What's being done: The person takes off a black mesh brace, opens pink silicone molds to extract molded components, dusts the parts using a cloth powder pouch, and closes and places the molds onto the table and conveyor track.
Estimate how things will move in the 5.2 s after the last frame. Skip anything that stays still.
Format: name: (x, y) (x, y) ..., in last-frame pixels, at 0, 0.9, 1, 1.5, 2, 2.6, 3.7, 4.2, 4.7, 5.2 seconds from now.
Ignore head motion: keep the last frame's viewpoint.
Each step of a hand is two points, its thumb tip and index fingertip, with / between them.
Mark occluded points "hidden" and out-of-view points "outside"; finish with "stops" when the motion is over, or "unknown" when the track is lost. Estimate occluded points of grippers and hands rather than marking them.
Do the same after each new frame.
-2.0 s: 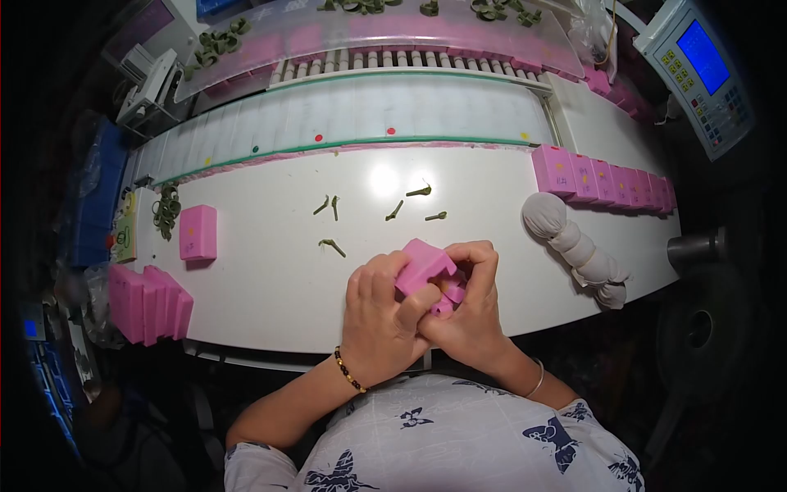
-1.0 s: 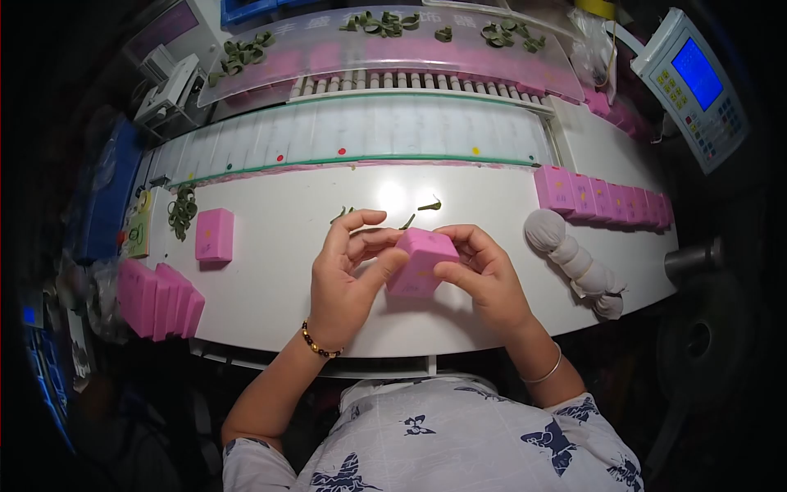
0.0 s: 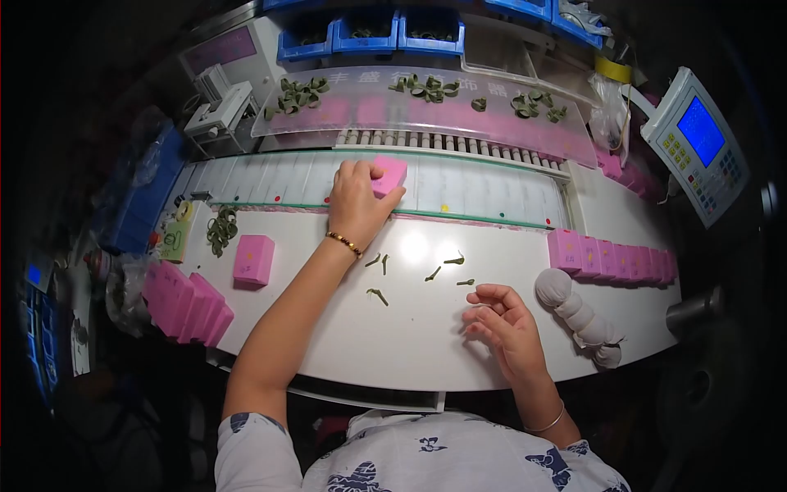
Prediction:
pink silicone mold: (387, 175) (331, 171) (331, 171) (331, 171) (331, 171) (331, 171) (331, 171) (331, 171) (331, 171) hidden
pink silicone mold: (253, 260) (330, 267) (395, 298) (453, 328) (447, 323) (444, 325) (440, 309) (445, 324) (447, 321) (448, 318)
cloth powder pouch: (578, 316) (578, 316) (578, 316) (578, 316) (578, 316) (578, 316) (578, 316) (578, 316) (578, 316) (561, 301)
pink and yellow mold core: hidden hidden hidden hidden hidden (445, 328) (443, 322) (487, 302) (481, 277) (480, 279)
green molded ring: hidden hidden hidden hidden (445, 324) (445, 326) (449, 318) (486, 303) (481, 274) (479, 277)
green sprue stem: hidden hidden hidden hidden hidden hidden hidden (510, 303) (498, 286) (496, 291)
left hand: (395, 191)/(375, 174) (354, 282)/(316, 228) (415, 311)/(392, 257) (426, 354)/(437, 318) (423, 330)/(427, 313) (451, 364)/(448, 306) (448, 347)/(451, 297) (448, 363)/(445, 297) (447, 362)/(453, 293) (446, 365)/(448, 281)
right hand: (480, 310)/(477, 290) (472, 324)/(476, 297) (467, 338)/(477, 305) (464, 328)/(474, 314) (453, 325)/(472, 312) (464, 366)/(475, 352) (434, 330)/(456, 277) (470, 315)/(482, 273) (488, 301)/(496, 265) (562, 316)/(552, 287)

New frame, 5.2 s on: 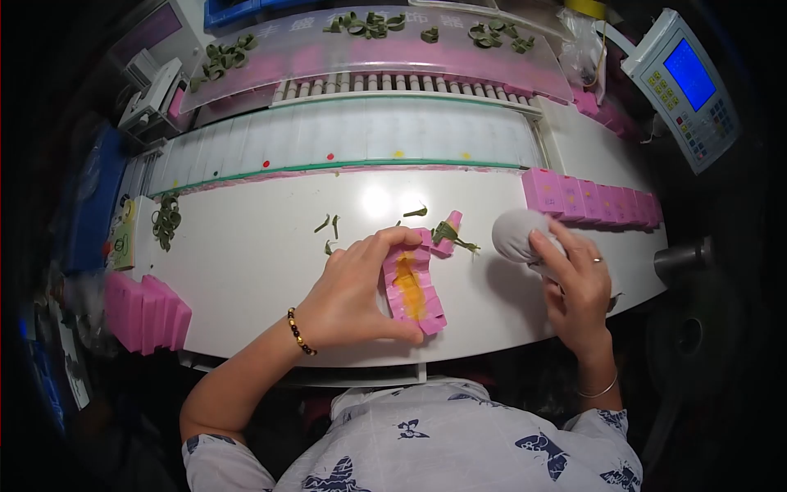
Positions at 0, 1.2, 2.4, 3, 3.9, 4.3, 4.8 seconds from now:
pink silicone mold: (413, 284) (431, 310) (432, 319) stops
pink and yellow mold core: (448, 234) (444, 238) (447, 283) (441, 273) (415, 270) (393, 271) (391, 275)
green molded ring: (445, 231) (447, 234) (447, 284) (448, 271) (446, 254) (463, 254) (445, 270)
green sprue stem: (467, 246) hidden hidden (428, 305) hidden hidden hidden
left hand: (418, 338)/(409, 239) (428, 350)/(439, 342) (421, 296)/(429, 266) (418, 275)/(425, 257) (423, 271)/(420, 271) (414, 273)/(417, 274) (435, 294)/(445, 252)
right hand: (548, 270)/(535, 237) (451, 250)/(446, 214) (435, 296)/(431, 267) (436, 283)/(435, 264) (438, 267)/(426, 239) (461, 257)/(452, 220) (442, 269)/(467, 244)

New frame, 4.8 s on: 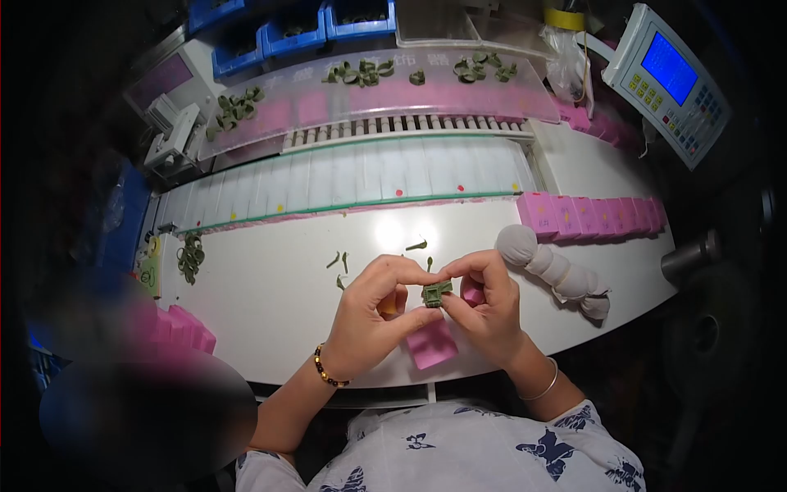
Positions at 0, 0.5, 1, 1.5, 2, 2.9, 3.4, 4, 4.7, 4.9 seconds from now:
pink silicone mold: (430, 341) (430, 341) (430, 341) (430, 341) (430, 341) (430, 341) (430, 341) (430, 341) (434, 329) (430, 316)
pink and yellow mold core: (390, 301) (339, 80) (406, 226) (410, 298) (429, 311) (424, 297) (545, 235) (543, 258) (523, 262) (472, 314)
green molded ring: (434, 294) (364, 30) hidden hidden hidden hidden hidden hidden hidden hidden
small pink and yellow core plug: (472, 293) (475, 265) (471, 265) (443, 290) hidden hidden hidden hidden hidden hidden
left hand: (431, 317)/(435, 279) (374, 42)/(356, 37) (406, 236)/(407, 209) (414, 316)/(407, 284) (410, 324)/(420, 306) (425, 306)/(414, 287) (436, 309)/(437, 273) (383, 309)/(379, 282) (430, 362)/(424, 325) (434, 351)/(409, 314)
right hand: (436, 294)/(456, 271) (469, 279)/(463, 248) (477, 269)/(463, 252) (450, 300)/(451, 277) (453, 321)/(452, 304) (441, 322)/(447, 265) (530, 256)/(547, 215) (537, 278)/(552, 251) (512, 289)/(529, 243) (470, 344)/(473, 281)

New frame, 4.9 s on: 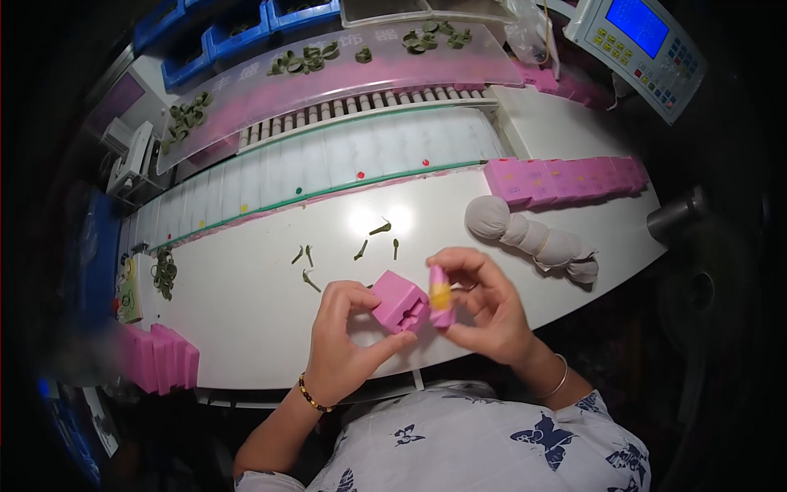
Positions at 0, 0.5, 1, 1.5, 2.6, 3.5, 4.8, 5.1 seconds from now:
pink silicone mold: (398, 303) (383, 291) (389, 292) (399, 294) (386, 275) (317, 194) (189, 191) (189, 191)
cloth powder pouch: (532, 237) (532, 237) (532, 237) (532, 237) (532, 237) (532, 237) (644, 192) (642, 186)
pink and yellow mold core: (440, 296) (409, 322) (418, 294) (411, 303) hidden hidden hidden hidden
left hand: (408, 339)/(376, 303) (376, 304)/(381, 292) (417, 322)/(383, 289) (416, 319)/(390, 297) (373, 305)/(359, 282) (311, 212)/(287, 200) (557, 206)/(550, 161) (552, 214)/(542, 161)
right hand: (443, 330)/(437, 261) (414, 342)/(407, 295) (409, 321)/(425, 288) (397, 318)/(410, 276) (394, 328)/(396, 246) (421, 261)/(417, 233) (636, 137)/(631, 151) (655, 149)/(657, 161)

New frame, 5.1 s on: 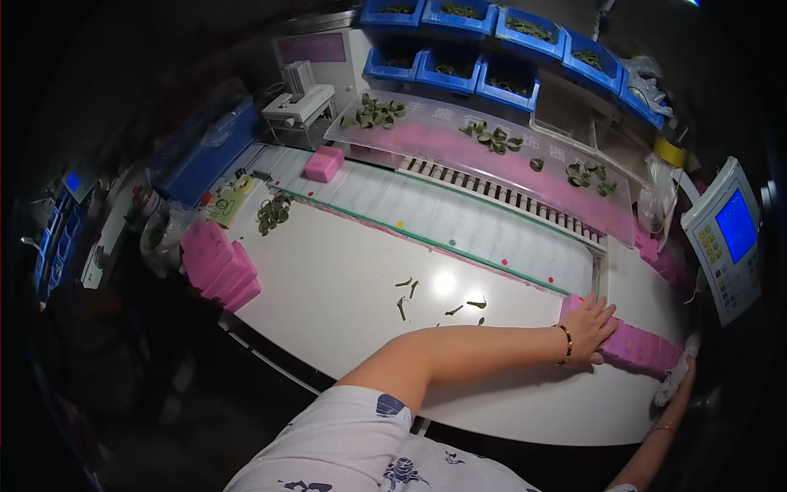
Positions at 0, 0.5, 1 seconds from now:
cloth powder pouch: (675, 373) (609, 377) (587, 358)
row of pink silicone molds: (625, 342) (523, 327) (472, 314)
left hand: (598, 362)/(614, 317) (451, 338)/(470, 296) (352, 305)/(359, 271)
right hand: (701, 344)/(697, 355) (632, 350)/(620, 343) (596, 342)/(583, 345)

